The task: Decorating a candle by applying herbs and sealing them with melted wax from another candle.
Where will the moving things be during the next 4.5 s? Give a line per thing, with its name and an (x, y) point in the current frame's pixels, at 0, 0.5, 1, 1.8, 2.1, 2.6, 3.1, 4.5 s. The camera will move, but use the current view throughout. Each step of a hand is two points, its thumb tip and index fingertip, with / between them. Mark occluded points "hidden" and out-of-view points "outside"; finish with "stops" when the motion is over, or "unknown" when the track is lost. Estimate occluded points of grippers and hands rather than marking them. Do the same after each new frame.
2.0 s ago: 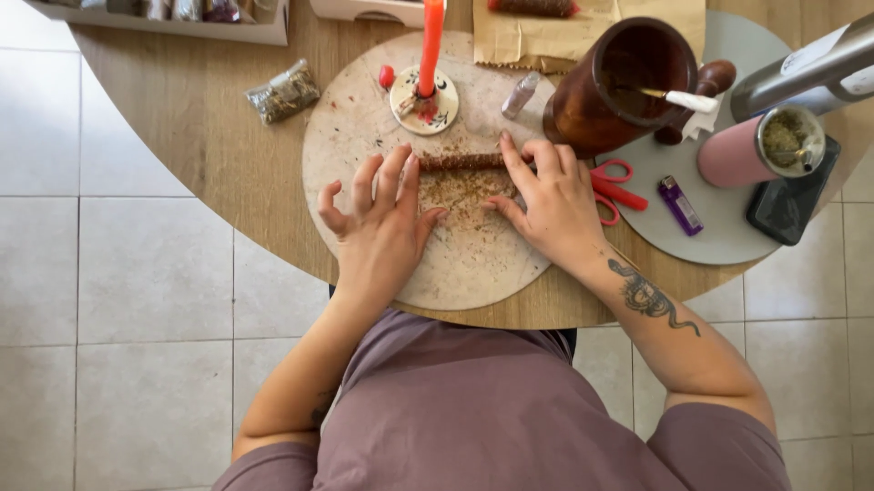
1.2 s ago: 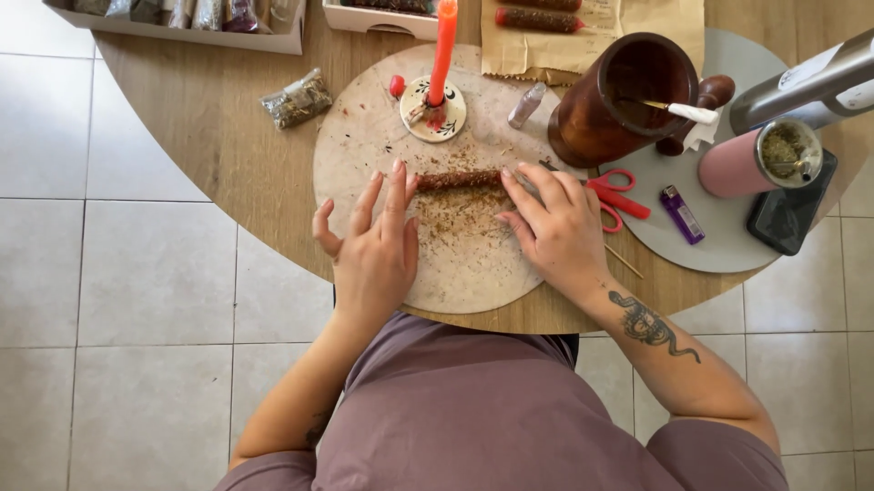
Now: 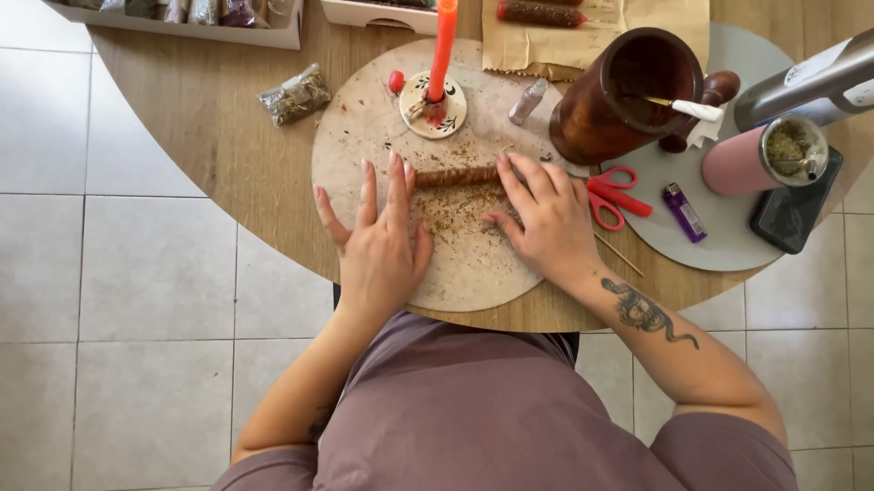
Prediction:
left hand: (417, 221)/(406, 164) (418, 219)/(402, 149) (416, 215)/(407, 144) (413, 244)/(420, 178) (409, 233)/(406, 158) (402, 225)/(406, 152) (440, 214)/(447, 136) (445, 245)/(454, 175)
right hand: (487, 210)/(499, 160) (482, 208)/(499, 147) (483, 207)/(498, 145) (488, 246)/(500, 182) (491, 225)/(506, 161) (495, 223)/(504, 162) (474, 218)/(489, 146) (471, 252)/(491, 178)

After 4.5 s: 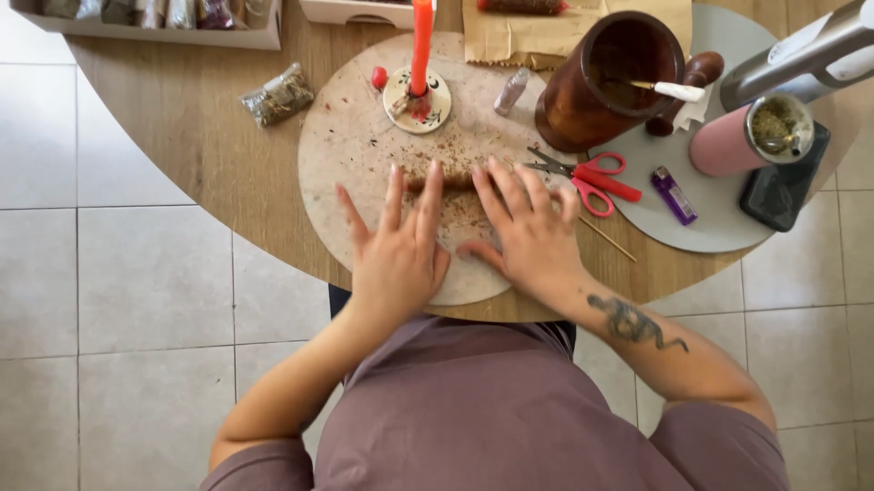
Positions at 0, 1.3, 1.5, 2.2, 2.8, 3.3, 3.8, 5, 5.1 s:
herb-coated red candle: (452, 181) (453, 187) (452, 197) (455, 176) (455, 171) (455, 199) (453, 215) (503, 198) (506, 189)
left hand: (433, 239)/(438, 169) (450, 235)/(456, 162) (453, 262)/(466, 193) (465, 221)/(464, 147) (466, 207)/(462, 135) (411, 262)/(391, 183) (452, 284)/(466, 219) (487, 258)/(498, 196) (493, 240)/(499, 171)
right hand: (460, 245)/(477, 171) (452, 217)/(455, 168) (455, 246)/(461, 198) (459, 210)/(455, 158) (459, 202)/(454, 148) (506, 229)/(515, 178) (451, 268)/(461, 218) (498, 248)/(512, 199) (497, 232)/(514, 179)

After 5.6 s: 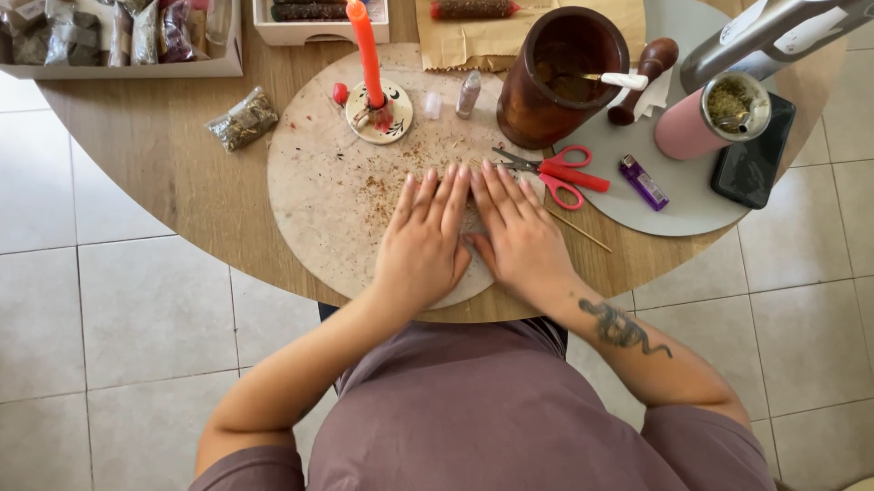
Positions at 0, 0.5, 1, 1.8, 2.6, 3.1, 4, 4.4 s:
herb-coated red candle: (468, 195) (452, 200) (391, 234) (403, 212) (402, 209) (402, 212) (402, 218) (405, 221)
left hand: (464, 238)/(465, 174) (417, 204)/(435, 156) (372, 243)/(355, 194) (449, 313)/(398, 216) (462, 315)/(400, 207) (457, 283)/(397, 180) (460, 282)/(397, 183) (468, 321)/(401, 219)
right hand: (465, 235)/(472, 176) (495, 208)/(484, 182) (434, 237)/(421, 222) (405, 286)/(414, 203) (413, 292)/(406, 208) (398, 271)/(404, 184) (400, 267)/(403, 190) (414, 294)/(409, 220)

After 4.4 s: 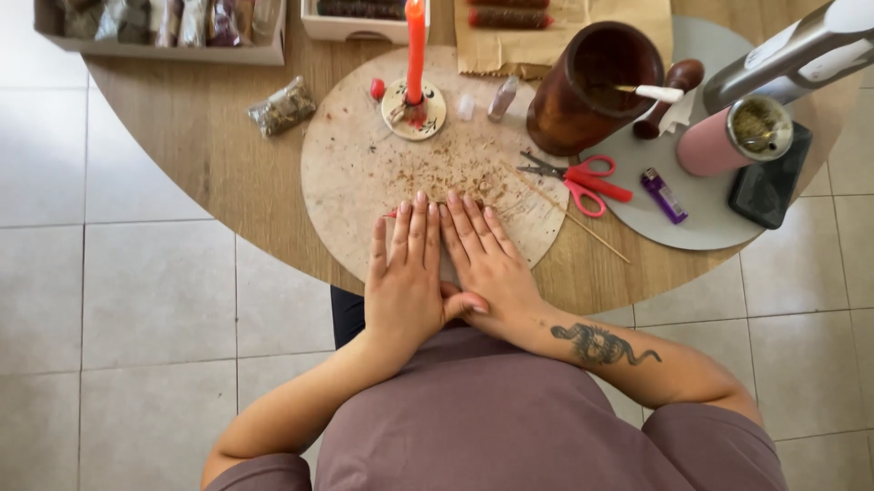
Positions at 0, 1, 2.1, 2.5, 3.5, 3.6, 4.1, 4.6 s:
herb-coated red candle: (438, 211) (434, 213) (451, 169) (477, 130) (508, 132) stops
left hand: (492, 314)/(434, 210) (487, 268)/(427, 170) (410, 223)/(343, 138) (478, 94)/(494, 73) (513, 85)/(539, 95) (517, 85)/(541, 89) (535, 109)/(560, 97) (524, 112)/(551, 114)
right hand: (437, 286)/(441, 212) (431, 246)/(434, 173) (466, 193)/(462, 164) (490, 152)/(480, 122) (505, 165)/(508, 102) (503, 161)/(510, 96) (512, 152)/(499, 116) (507, 155)/(506, 121)

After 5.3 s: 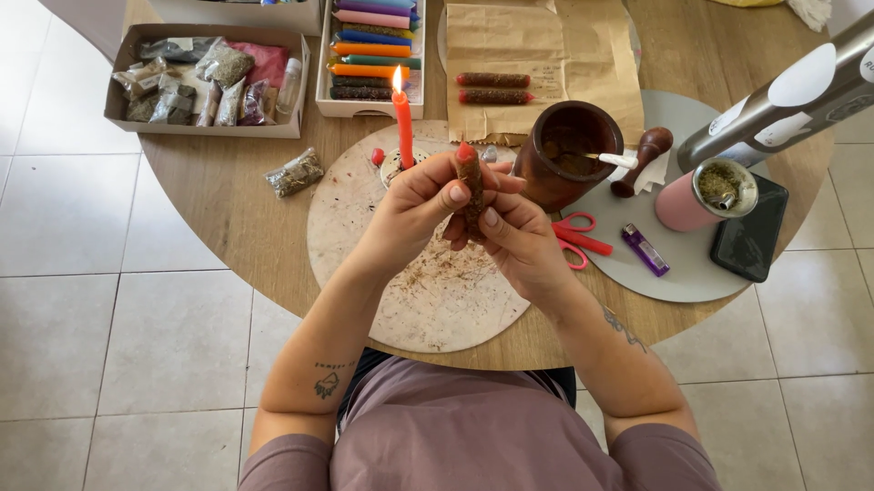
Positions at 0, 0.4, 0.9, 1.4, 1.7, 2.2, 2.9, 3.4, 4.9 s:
herb-coated red candle: (470, 190) (465, 176) (474, 172) (478, 173) (472, 181) (471, 177) (466, 175) (459, 176) (475, 159)
left hand: (471, 178)/(495, 186) (467, 176)/(493, 179) (479, 177)/(509, 173) (470, 187)/(500, 179) (468, 188)/(494, 183) (468, 180)/(499, 160) (463, 173)/(487, 158) (448, 152)/(477, 138) (474, 170)/(493, 147)
right hand: (485, 213)/(466, 202) (475, 218)/(463, 197) (475, 210)/(477, 180) (482, 213)/(479, 190) (481, 216)/(466, 196) (488, 214)/(462, 204) (481, 209)/(458, 201) (481, 208)/(456, 199) (468, 202)/(480, 179)

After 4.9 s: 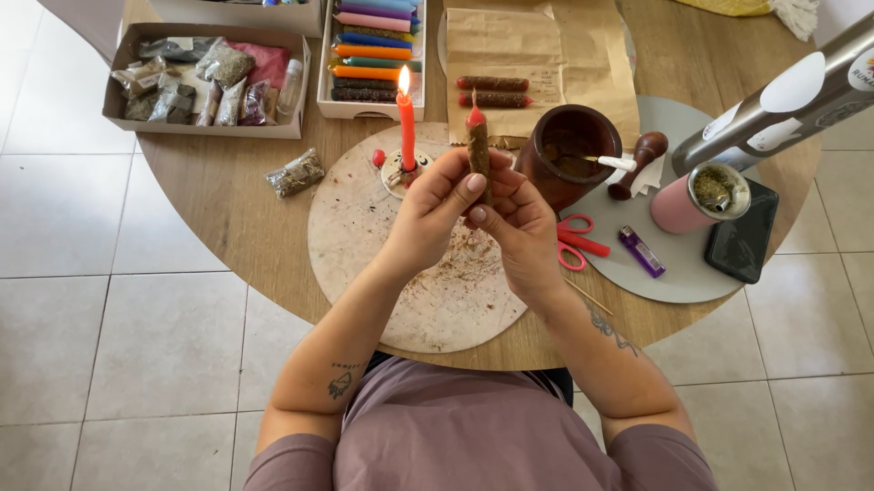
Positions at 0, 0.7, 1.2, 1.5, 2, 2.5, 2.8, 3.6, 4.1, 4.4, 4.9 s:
left hand: (479, 172)/(498, 150) (481, 171)/(499, 163) (468, 160)/(505, 157) (486, 177)/(518, 170) (489, 177)/(512, 173) (490, 184)/(515, 190) (488, 179)/(512, 180) (489, 181)/(509, 176) (497, 189)/(519, 183) (473, 180)/(492, 193) (476, 194)/(467, 152)
right hand: (472, 204)/(483, 181) (480, 209)/(474, 171) (488, 219)/(476, 208) (500, 209)/(474, 195) (497, 205)/(486, 190) (502, 202)/(488, 200) (496, 201)/(481, 203) (497, 199)/(481, 195) (505, 196)/(486, 193) (538, 186)/(517, 163) (499, 185)/(512, 148)

